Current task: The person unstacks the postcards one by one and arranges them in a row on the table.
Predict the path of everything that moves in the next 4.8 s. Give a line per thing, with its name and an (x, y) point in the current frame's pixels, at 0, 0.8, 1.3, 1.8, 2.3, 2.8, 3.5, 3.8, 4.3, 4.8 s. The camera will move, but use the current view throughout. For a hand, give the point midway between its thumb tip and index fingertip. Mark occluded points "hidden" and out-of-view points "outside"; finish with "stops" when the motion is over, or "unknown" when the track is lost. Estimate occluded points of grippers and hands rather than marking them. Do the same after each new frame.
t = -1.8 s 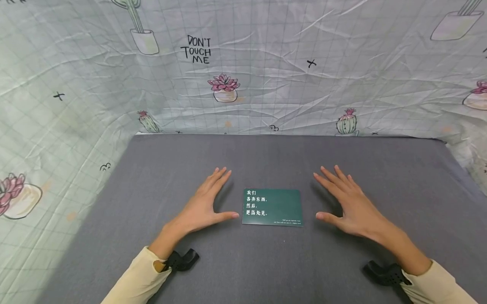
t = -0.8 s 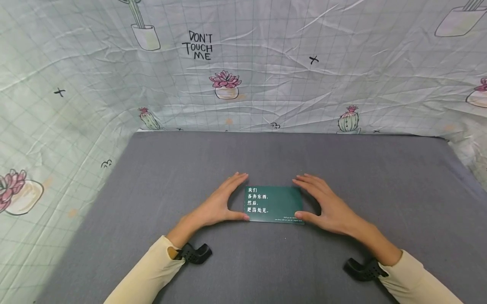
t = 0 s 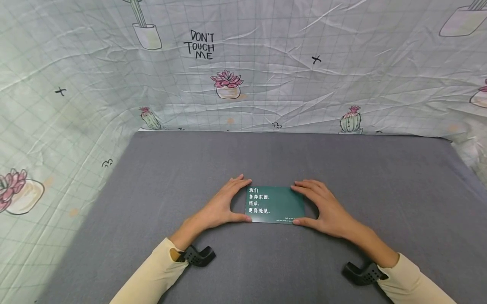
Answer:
green postcard with four lines of small text: (275, 204) (275, 202) (275, 200) (269, 195) (258, 187) (247, 182) (229, 175) (219, 173) (208, 170) (201, 167)
left hand: (250, 200) (252, 204) (251, 201) (243, 194) (232, 189) (223, 182) (209, 176) (200, 174) (189, 173) (184, 169)
right hand: (292, 205) (291, 207) (293, 207) (291, 204) (281, 196) (271, 190) unknown

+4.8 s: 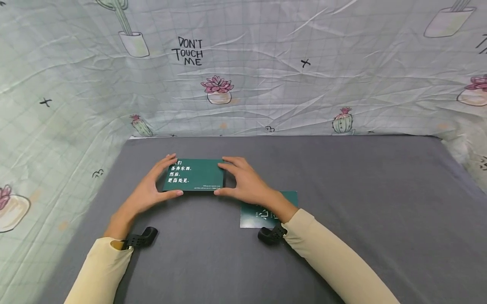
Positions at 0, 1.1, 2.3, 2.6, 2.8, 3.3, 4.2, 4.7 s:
green postcard with four lines of small text: (194, 174) (184, 171) (189, 170) stops
left hand: (177, 177) (168, 173) (174, 172) (175, 173) (175, 173) (174, 172) (198, 168) (234, 204)
right hand: (215, 178) (202, 173) (207, 172) unknown

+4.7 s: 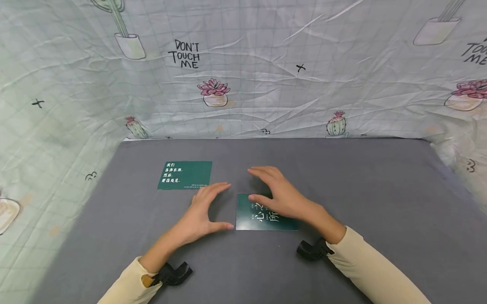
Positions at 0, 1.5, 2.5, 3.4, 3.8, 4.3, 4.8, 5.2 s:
green postcard with four large characters: (266, 212) (266, 212) (266, 212) (266, 211) (266, 208) (262, 201) (253, 186) (247, 178)
left hand: (230, 206) (241, 214) (243, 214) (243, 214) (242, 210) (238, 202) (229, 190) (224, 182)
right hand: (246, 185) (283, 214) (283, 216) (284, 214) (285, 212) (283, 207) (273, 194) (266, 185)

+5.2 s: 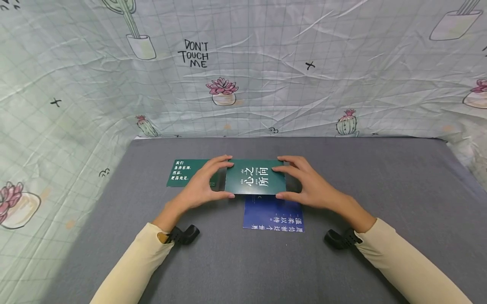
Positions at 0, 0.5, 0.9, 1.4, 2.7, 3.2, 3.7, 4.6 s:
green postcard with four large characters: (255, 177) (249, 171) (246, 171) stops
right hand: (274, 184) (266, 177) (261, 176) stops

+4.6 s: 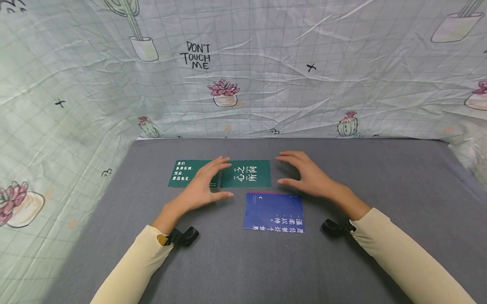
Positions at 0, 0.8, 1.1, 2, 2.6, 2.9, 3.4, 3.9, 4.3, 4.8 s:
blue postcard: (274, 212) (274, 212) (274, 212) (274, 212) (274, 212) (274, 211) (274, 211) (274, 210) (275, 208) (282, 198)
left hand: (230, 181) (246, 210) (248, 213) (250, 214) (250, 213) (250, 213) (251, 213) (252, 210) (251, 209) (258, 201)
right hand: (276, 171) (287, 204) (288, 212) (293, 214) (294, 215) (294, 215) (294, 215) (292, 219) (292, 217) (300, 205)

